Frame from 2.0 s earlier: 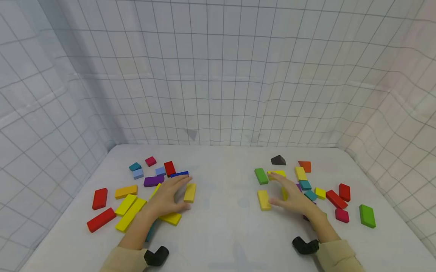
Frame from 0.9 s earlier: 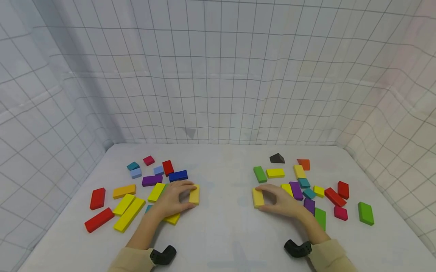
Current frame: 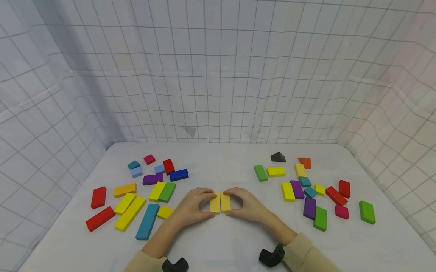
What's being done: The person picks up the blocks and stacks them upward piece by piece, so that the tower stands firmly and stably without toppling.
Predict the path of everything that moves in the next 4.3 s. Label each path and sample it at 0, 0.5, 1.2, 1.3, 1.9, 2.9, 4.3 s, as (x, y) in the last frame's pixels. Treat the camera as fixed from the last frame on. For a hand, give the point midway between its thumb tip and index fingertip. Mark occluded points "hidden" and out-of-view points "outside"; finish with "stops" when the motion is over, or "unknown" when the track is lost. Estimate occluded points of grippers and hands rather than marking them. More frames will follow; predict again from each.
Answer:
bright yellow block: (165, 213) (165, 213) (165, 213) (165, 213) (172, 215) (202, 197) (234, 203)
bright yellow block: (288, 192) (288, 192) (288, 192) (288, 192) (288, 192) (279, 191) (244, 202)
left hand: (210, 205) (209, 205) (184, 208) (178, 211) (170, 216) (198, 198) (229, 205)
right hand: (218, 203) (217, 204) (249, 189) (259, 189) (277, 192) (269, 192) (234, 203)

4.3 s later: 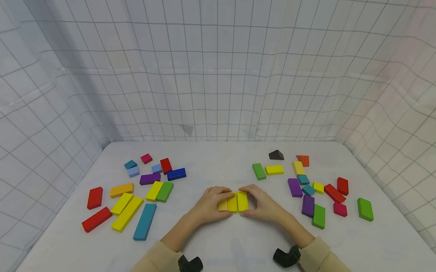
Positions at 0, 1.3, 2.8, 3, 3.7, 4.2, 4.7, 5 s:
bright yellow block: (274, 170) (274, 170) (237, 177) (228, 182) (219, 186) stops
left hand: (227, 203) (211, 202) (205, 205) unknown
right hand: (232, 201) (254, 176) (236, 177) (226, 181) (217, 184) (217, 186) (227, 175) (250, 172)

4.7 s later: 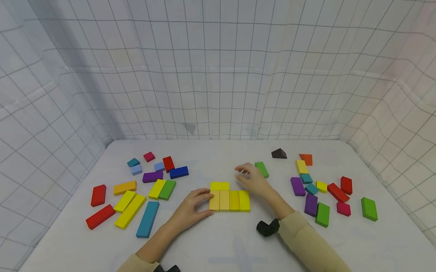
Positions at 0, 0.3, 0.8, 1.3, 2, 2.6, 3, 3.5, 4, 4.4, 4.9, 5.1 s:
green block: (262, 168) (262, 169) (261, 169) (244, 181) (238, 186) stops
purple block: (298, 186) (298, 186) (298, 186) (298, 186) (298, 186) (298, 186) (298, 186) (297, 186) (292, 187) (255, 199) (220, 218) (219, 217)
right hand: (229, 174) (253, 170) (256, 173) (242, 181) (237, 185) (247, 176) (280, 182) (289, 188) (286, 190) (252, 201) (218, 219) (216, 219)

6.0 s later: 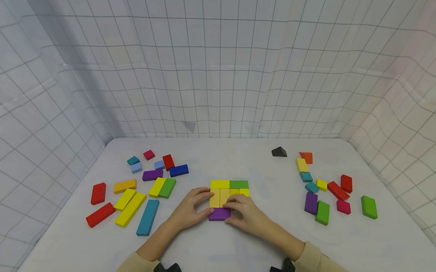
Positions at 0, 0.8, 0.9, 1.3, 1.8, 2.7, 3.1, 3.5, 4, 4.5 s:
green block: (322, 213) (322, 213) (322, 213) (322, 214) (313, 220) (243, 217) stops
right hand: (217, 214) (307, 200) (313, 203) (316, 209) (309, 218) (241, 218) (239, 217) (238, 216) (237, 214) (242, 208)

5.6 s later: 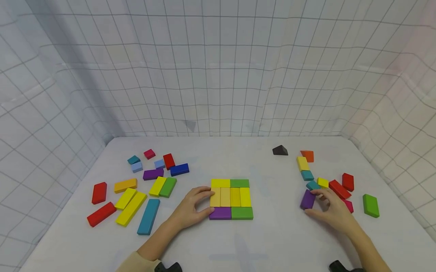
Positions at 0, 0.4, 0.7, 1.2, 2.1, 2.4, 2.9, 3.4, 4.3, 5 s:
purple block: (308, 199) (265, 190) (233, 194) (221, 196) stops
pale yellow block: (302, 164) (302, 164) (302, 164) (302, 164) (302, 164) (302, 164) (302, 163) (294, 166) (251, 179) (242, 195)
right hand: (300, 200) (258, 192) (227, 196) (215, 198) (227, 183) (273, 157) (293, 161) (287, 165) (246, 180) (236, 196)

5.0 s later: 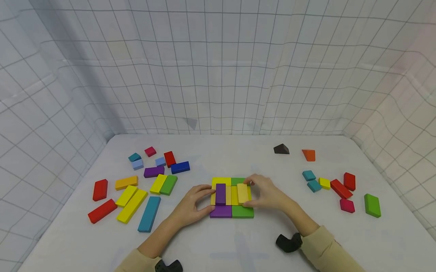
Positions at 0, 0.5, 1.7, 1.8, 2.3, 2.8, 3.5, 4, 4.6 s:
long teal block: (149, 214) (149, 214) (149, 214) (149, 214) (154, 212) (203, 186) (231, 184) stops
right hand: (236, 194) (236, 195) (236, 195) (235, 195) (235, 195) (236, 195) (237, 189) (238, 184) (238, 184)

